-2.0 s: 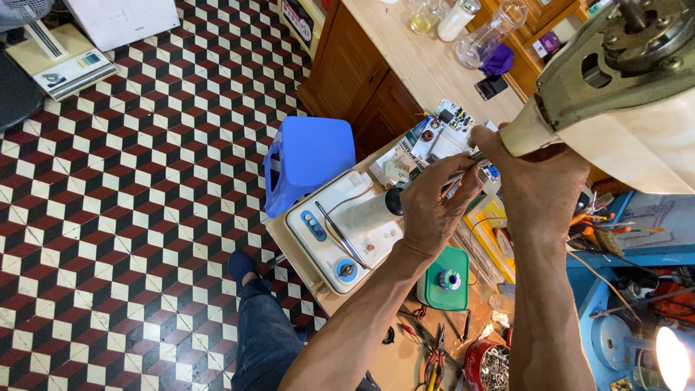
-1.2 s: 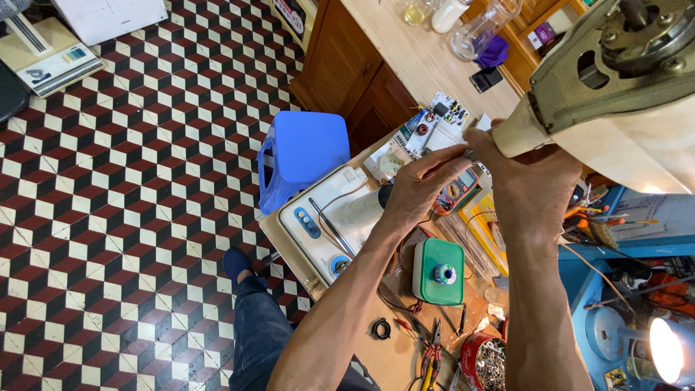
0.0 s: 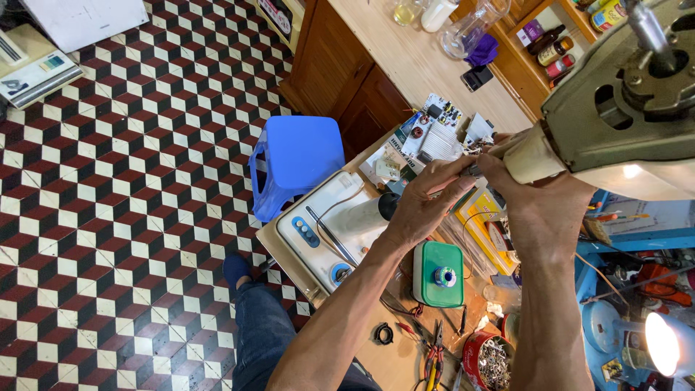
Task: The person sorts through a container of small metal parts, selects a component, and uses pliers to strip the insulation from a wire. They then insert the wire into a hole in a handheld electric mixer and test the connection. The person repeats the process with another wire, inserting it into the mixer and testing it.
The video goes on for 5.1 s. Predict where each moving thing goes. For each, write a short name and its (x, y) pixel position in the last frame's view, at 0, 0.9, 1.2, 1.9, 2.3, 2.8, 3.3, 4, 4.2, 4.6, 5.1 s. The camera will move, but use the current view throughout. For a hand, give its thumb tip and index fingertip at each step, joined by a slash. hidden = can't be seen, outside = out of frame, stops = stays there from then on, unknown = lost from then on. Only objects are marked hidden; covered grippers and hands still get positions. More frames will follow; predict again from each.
cream stand fan without blades: (597, 125) (601, 133) (603, 138) (603, 145) (604, 161) (601, 165) (605, 166) (602, 130) (587, 124) (563, 106) (571, 100)
left hand: (469, 185)/(475, 159) (473, 179)/(477, 157) (470, 179)/(476, 155) (462, 182)/(469, 156) (465, 187)/(475, 163) (467, 189)/(477, 166) (465, 189)/(478, 166) (477, 175)/(483, 156) (471, 164)/(480, 148) (477, 163)/(482, 143) (488, 161)/(492, 137)
right hand: (482, 160)/(509, 143) (498, 136)/(512, 146) (496, 142)/(514, 140) (488, 147)/(507, 144) (492, 156)/(520, 147) (492, 158)/(508, 163) (494, 162)/(509, 158) (492, 141)/(508, 148) (495, 157)/(518, 137) (452, 216)/(477, 193) (431, 230)/(453, 207)

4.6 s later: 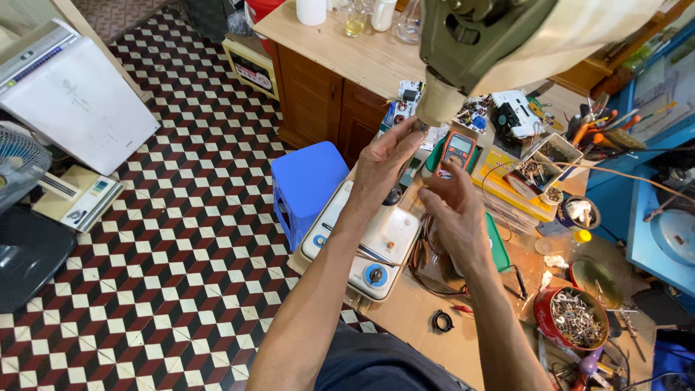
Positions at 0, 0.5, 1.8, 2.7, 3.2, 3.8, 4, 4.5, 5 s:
cream stand fan without blades: (467, 54) (470, 46) (491, 65) (506, 18) (509, 30) (508, 37) (503, 40) (485, 48) (478, 62)
left hand: (417, 136)/(421, 116) (424, 130)/(426, 108) (425, 149)/(430, 131) (416, 117)/(426, 88) (509, 96)/(528, 67) (507, 100)/(521, 83) (507, 102)/(515, 88) (524, 114)/(527, 99) (544, 121)/(538, 97)
right hand: (424, 192)/(443, 161) (414, 212)/(431, 183) (425, 118)/(439, 111) (433, 159)/(459, 126) (414, 125)/(427, 134) (420, 125)/(428, 132) (416, 135)/(429, 131) (420, 203)/(443, 196) (427, 264)/(446, 254)

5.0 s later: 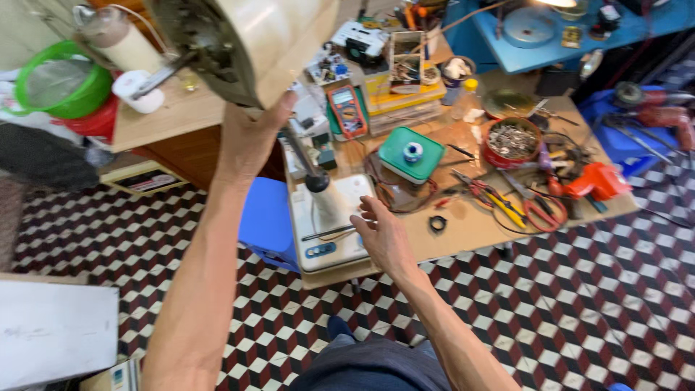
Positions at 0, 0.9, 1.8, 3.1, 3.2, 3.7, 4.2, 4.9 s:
cream stand fan without blades: (252, 67) (370, 165) stops
left hand: (294, 97)/(286, 76) (435, 268)/(437, 264) (527, 144)/(523, 135) (528, 125)/(523, 118) (528, 125)/(525, 121) (537, 119)/(533, 119) (531, 121)/(529, 121) (535, 113)/(534, 108)
right hand: (353, 220)/(363, 199) (522, 281)/(513, 281) (559, 150)/(555, 152) (543, 133)/(537, 138) (544, 128)/(539, 133) (542, 122)/(540, 128) (542, 120)/(535, 124) (539, 123)/(536, 124)

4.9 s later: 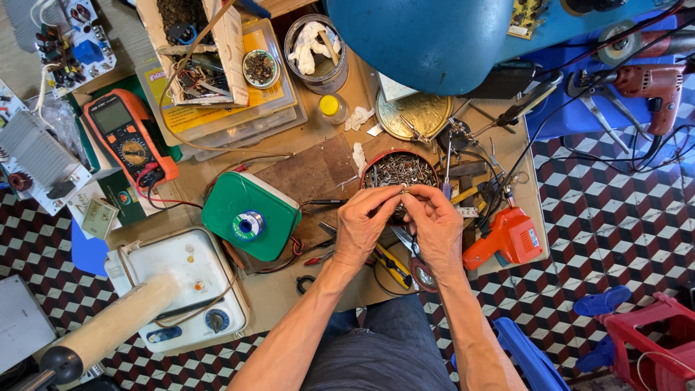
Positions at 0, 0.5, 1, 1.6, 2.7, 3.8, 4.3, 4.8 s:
small metal screw: (404, 188) (402, 189) (400, 193) (395, 198) (395, 184) (400, 135) (403, 127) (411, 131)
left hand: (395, 199)/(397, 186) (394, 204)/(393, 193) (394, 206)/(391, 194) (392, 209)/(388, 197) (391, 197)/(391, 188) (395, 146)/(390, 134) (399, 145)/(397, 119) (400, 138)/(401, 124)
right hand: (407, 199)/(407, 191) (403, 205)/(411, 186) (404, 205)/(410, 184) (399, 209)/(408, 186) (405, 194)/(403, 182) (411, 149)/(405, 132) (415, 144)/(412, 128) (419, 147)/(423, 131)

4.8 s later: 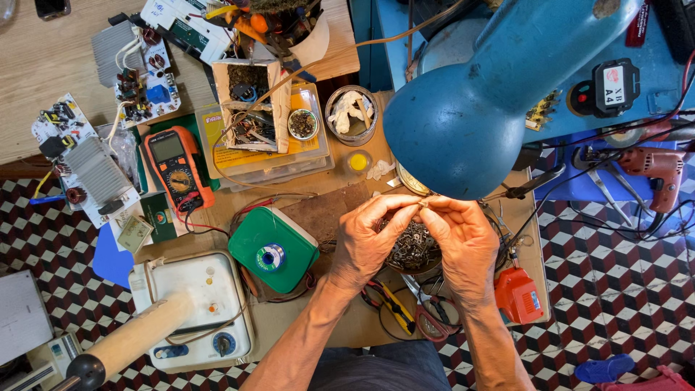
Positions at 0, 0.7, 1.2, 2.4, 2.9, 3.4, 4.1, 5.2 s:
small metal screw: (422, 203) (426, 206) (424, 207) (422, 218) (427, 229) (426, 245) (435, 281) outside
left hand: (413, 210)/(414, 199) (415, 214)/(422, 203) (412, 212)/(425, 205) (413, 229)/(415, 215) (418, 236)/(418, 225) (419, 236)/(424, 238) (411, 278)/(414, 253) outside
right hand: (429, 216)/(432, 202) (426, 220)/(438, 205) (423, 221)/(435, 207) (428, 229)/(430, 219) (432, 241)/(437, 227) (428, 257)/(435, 247) (438, 290)/(448, 281) outside

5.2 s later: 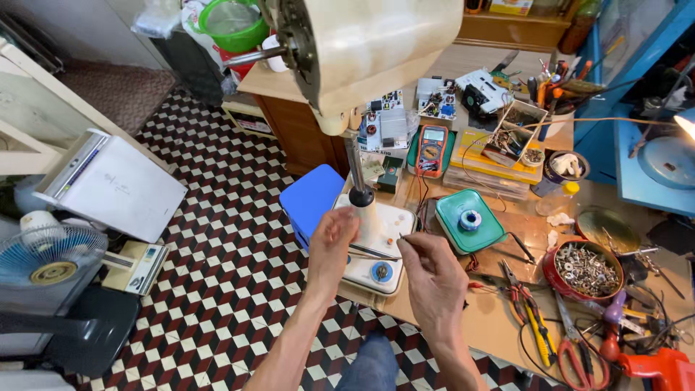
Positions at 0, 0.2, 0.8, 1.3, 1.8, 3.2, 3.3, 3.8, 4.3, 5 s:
cream stand fan without blades: (347, 87) (347, 87) (357, 82) (360, 87) (371, 98) (387, 116) (391, 116) (403, 124) (415, 132) (359, 113)
small metal screw: (401, 237) (395, 209) (374, 142) (368, 143) (367, 147) hidden hidden hidden hidden (447, 328)
left hand: (355, 220)/(355, 214) (354, 174)/(353, 160) (373, 148)/(388, 129) (365, 151)/(380, 133) (361, 153)/(375, 137) (354, 155)/(368, 136) (354, 155)/(369, 136) (353, 158)/(367, 136) (352, 157)/(366, 140) (436, 323)/(445, 325)
right hand: (402, 245)/(408, 237) (395, 217)/(401, 211) (365, 153)/(375, 149) (358, 151)/(368, 150) (360, 155)/(368, 156) (347, 150)/(365, 153) (348, 151)/(363, 156) (352, 155)/(364, 160) (357, 157)/(369, 168) (453, 337)/(436, 332)

